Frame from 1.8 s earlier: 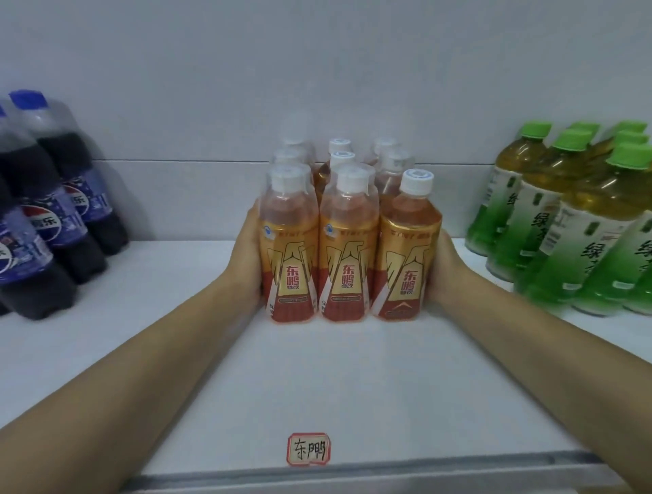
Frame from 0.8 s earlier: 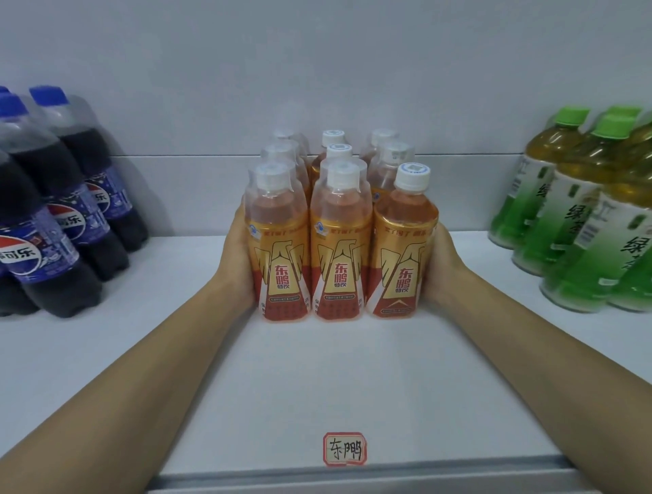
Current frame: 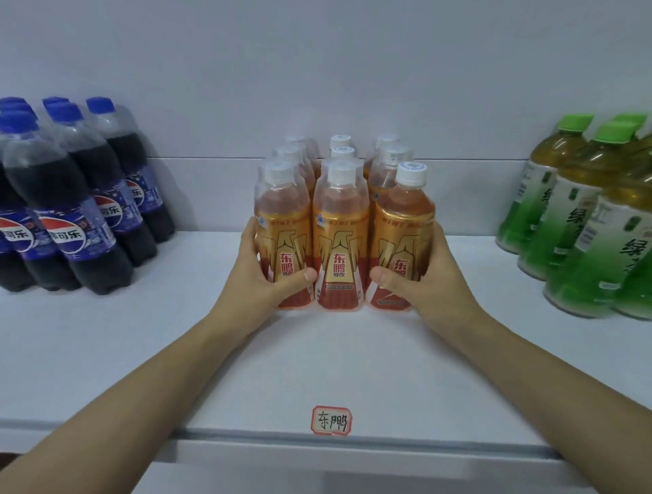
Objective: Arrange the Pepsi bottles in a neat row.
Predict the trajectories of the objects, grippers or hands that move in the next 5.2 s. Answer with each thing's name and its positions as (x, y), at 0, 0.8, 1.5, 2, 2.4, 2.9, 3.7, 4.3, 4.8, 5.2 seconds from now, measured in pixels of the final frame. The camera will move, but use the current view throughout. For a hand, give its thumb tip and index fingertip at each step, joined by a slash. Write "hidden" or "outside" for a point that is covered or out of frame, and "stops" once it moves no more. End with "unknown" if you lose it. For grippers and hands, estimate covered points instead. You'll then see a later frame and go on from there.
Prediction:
bunch of green tea bottles: (591, 216) (591, 216) (591, 216) (591, 216) (591, 216) (591, 216) (603, 221) (566, 221) (565, 222) (569, 218)
left hand: (311, 277)/(286, 228) (318, 284)/(295, 240) (333, 296)/(296, 235) (326, 297)/(287, 244) (351, 371)/(349, 341) (558, 252)/(531, 239) (565, 208)/(625, 222) (529, 215)/(563, 228) (533, 217)/(573, 229) (555, 206)/(588, 222)
right hand: (372, 275)/(403, 216) (373, 280)/(396, 230) (354, 289)/(407, 223) (354, 282)/(408, 229) (468, 313)/(465, 245) outside outside outside outside outside/(634, 209)

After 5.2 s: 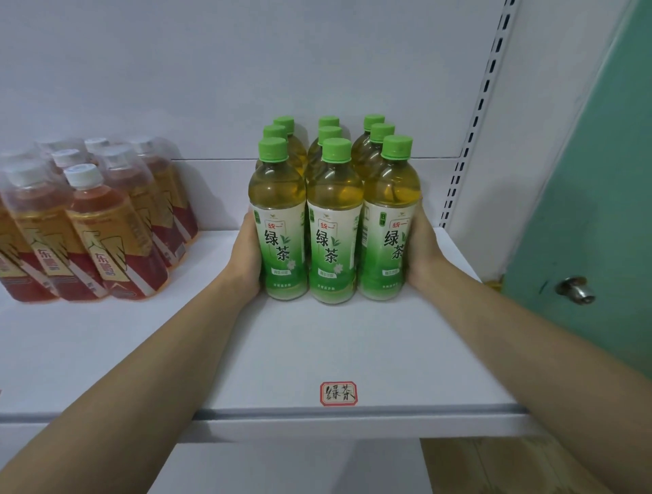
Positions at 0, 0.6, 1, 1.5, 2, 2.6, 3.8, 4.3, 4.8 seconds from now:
left hand: (265, 202)/(299, 215) (321, 288)/(287, 226) (323, 280)/(284, 223) (311, 277)/(285, 231) (307, 282)/(274, 240) (304, 278)/(275, 240) (263, 201)/(300, 214) stops
right hand: (414, 189)/(371, 203) (341, 269)/(388, 201) (339, 259)/(390, 202) (336, 265)/(385, 214) (350, 280)/(387, 232) (356, 279)/(381, 230) (414, 192)/(367, 200) (396, 203)/(365, 216) (394, 205)/(368, 217)

